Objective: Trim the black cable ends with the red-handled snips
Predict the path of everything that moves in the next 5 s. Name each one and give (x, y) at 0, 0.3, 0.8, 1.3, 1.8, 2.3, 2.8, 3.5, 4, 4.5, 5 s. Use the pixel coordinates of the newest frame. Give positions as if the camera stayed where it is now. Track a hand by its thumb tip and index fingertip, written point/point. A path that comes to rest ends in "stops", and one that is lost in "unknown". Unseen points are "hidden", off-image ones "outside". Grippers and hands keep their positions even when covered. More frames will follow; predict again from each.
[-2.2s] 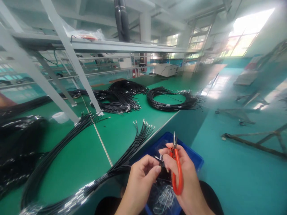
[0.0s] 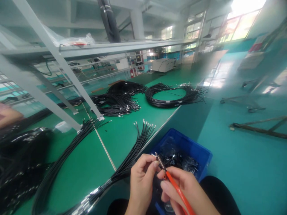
red-handled snips: (173, 182) (172, 182) (174, 180) (175, 180) (177, 183) (188, 167) (188, 179) (182, 177) (182, 178) (183, 175) (181, 168)
taped bundle of black cables: (92, 196) (94, 194) (94, 194) (93, 194) (92, 194) (92, 196) (88, 201) stops
left hand: (158, 162)/(159, 164) (159, 161)/(160, 162) (159, 160)/(161, 161) (159, 161)/(161, 162) (160, 159)/(162, 160) (167, 166)/(170, 173) (162, 161)/(162, 166) (161, 161)/(161, 166) (161, 162)/(161, 167) (160, 162)/(161, 166) (160, 159)/(160, 166)
right hand: (157, 181)/(158, 179) (156, 182)/(157, 176) (161, 178)/(162, 179) (160, 180)/(161, 179) (168, 190)/(168, 180) (172, 157)/(176, 151) (182, 186)/(171, 175) (175, 175)/(168, 177) (180, 173)/(169, 178) (177, 169)/(170, 173) (183, 172)/(174, 155)

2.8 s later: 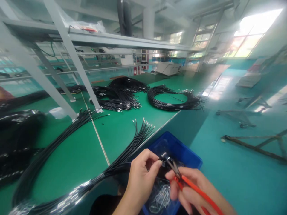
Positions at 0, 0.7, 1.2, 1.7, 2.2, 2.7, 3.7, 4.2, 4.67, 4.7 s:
red-handled snips: (185, 182) (179, 179) (179, 180) (179, 178) (178, 170) (176, 167) (176, 166) (189, 172) (150, 159) (151, 161)
taped bundle of black cables: (78, 192) (78, 191) (79, 191) (78, 191) (78, 191) (79, 190) (80, 189) (71, 198) stops
left hand: (159, 161)/(158, 166) (158, 161)/(158, 166) (159, 162)/(158, 167) (157, 162)/(158, 166) (157, 159)/(157, 166) (157, 159)/(156, 166) (157, 160)/(157, 166) (158, 165)/(159, 166) (136, 150)/(137, 151) (136, 150)/(137, 151)
right hand: (179, 188)/(167, 176) (173, 176)/(164, 178) (178, 175)/(166, 179) (174, 170)/(166, 174) (178, 175)/(172, 156) (174, 170)/(171, 153) (176, 171)/(169, 155) (181, 167)/(181, 154) (150, 157)/(148, 151) (149, 158)/(147, 153)

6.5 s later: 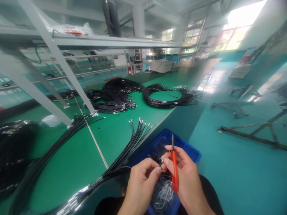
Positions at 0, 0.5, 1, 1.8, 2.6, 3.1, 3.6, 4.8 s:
red-handled snips: (174, 164) (170, 168) (169, 167) (170, 163) (164, 169) (171, 182) (168, 180) (170, 179)
taped bundle of black cables: (81, 195) (79, 196) (77, 200) (78, 197) (81, 195) (81, 193) (85, 193) (84, 193)
left hand: (160, 167)/(161, 176) (160, 165)/(159, 167) (155, 161)/(155, 165) (157, 166)/(160, 170) (158, 166)/(157, 170) (151, 158)/(152, 159) (155, 162)/(158, 165) (155, 162)/(158, 163)
right hand: (164, 156)/(167, 148) (160, 162)/(164, 154) (160, 160)/(162, 153) (162, 156)/(162, 151) (160, 162)/(159, 156) (159, 183)/(162, 166) (156, 175)/(157, 174) (160, 174)/(160, 176)

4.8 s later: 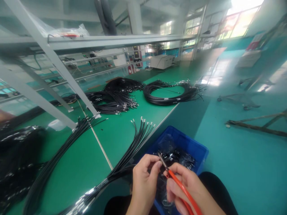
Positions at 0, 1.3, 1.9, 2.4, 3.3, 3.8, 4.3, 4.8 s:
red-handled snips: (175, 181) (175, 172) (178, 183) (178, 181) (184, 186) (187, 169) (186, 165) (188, 167)
taped bundle of black cables: (88, 197) (86, 198) (84, 201) (85, 199) (81, 204) (79, 208) (83, 203) (86, 201)
left hand: (159, 162)/(162, 164) (163, 167)/(165, 174) (154, 162)/(156, 169) (155, 163)/(157, 170) (160, 166)/(162, 170) (134, 154)/(136, 154) (133, 152)/(135, 149) (162, 163)/(166, 161)
right hand: (164, 176)/(165, 178) (166, 163)/(172, 154) (173, 188)/(165, 180) (168, 181)/(164, 179) (186, 198)/(174, 186) (175, 167)/(173, 157) (171, 160)/(174, 150) (174, 160)/(177, 149)

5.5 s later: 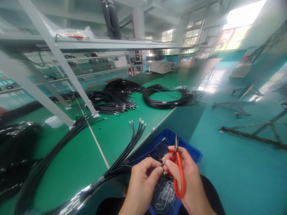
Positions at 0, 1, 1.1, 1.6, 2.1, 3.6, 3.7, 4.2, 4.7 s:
red-handled snips: (178, 164) (169, 166) (170, 165) (169, 164) (171, 160) (164, 180) (163, 180) (166, 178) (167, 179)
left hand: (162, 168)/(165, 173) (158, 161)/(156, 163) (156, 161)/(154, 165) (147, 161)/(153, 160) (156, 166)/(157, 169) (152, 160)/(152, 161) (153, 161)/(153, 161) (153, 160)/(155, 161) (154, 161)/(155, 162)
right hand: (165, 157)/(171, 149) (161, 159)/(163, 154) (162, 158)/(164, 153) (161, 156)/(163, 152) (159, 153)/(165, 146) (149, 180)/(152, 175) (149, 179)/(152, 174) (151, 176)/(154, 175) (155, 180)/(157, 178)

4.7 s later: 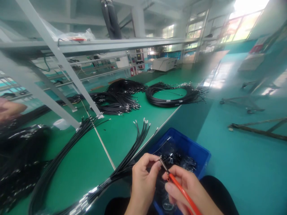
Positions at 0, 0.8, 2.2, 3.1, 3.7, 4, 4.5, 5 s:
red-handled snips: (175, 182) (187, 175) (182, 178) (197, 166) (201, 166) (204, 161) (194, 169) (188, 168)
taped bundle of black cables: (91, 195) (91, 195) (87, 198) (85, 202) (95, 192) (80, 209) (87, 200) (86, 201)
left hand: (160, 163)/(161, 164) (163, 162)/(166, 165) (159, 161)/(160, 164) (153, 159)/(156, 160) (148, 146)/(149, 143) (151, 145)/(153, 142) (170, 170)/(167, 174) (174, 174)/(167, 178)
right hand: (162, 183)/(164, 181) (173, 170)/(177, 160) (175, 177)/(168, 177) (183, 155)/(183, 148) (187, 156)/(187, 148) (193, 160)/(193, 150) (175, 161)/(181, 150) (173, 159)/(177, 150)

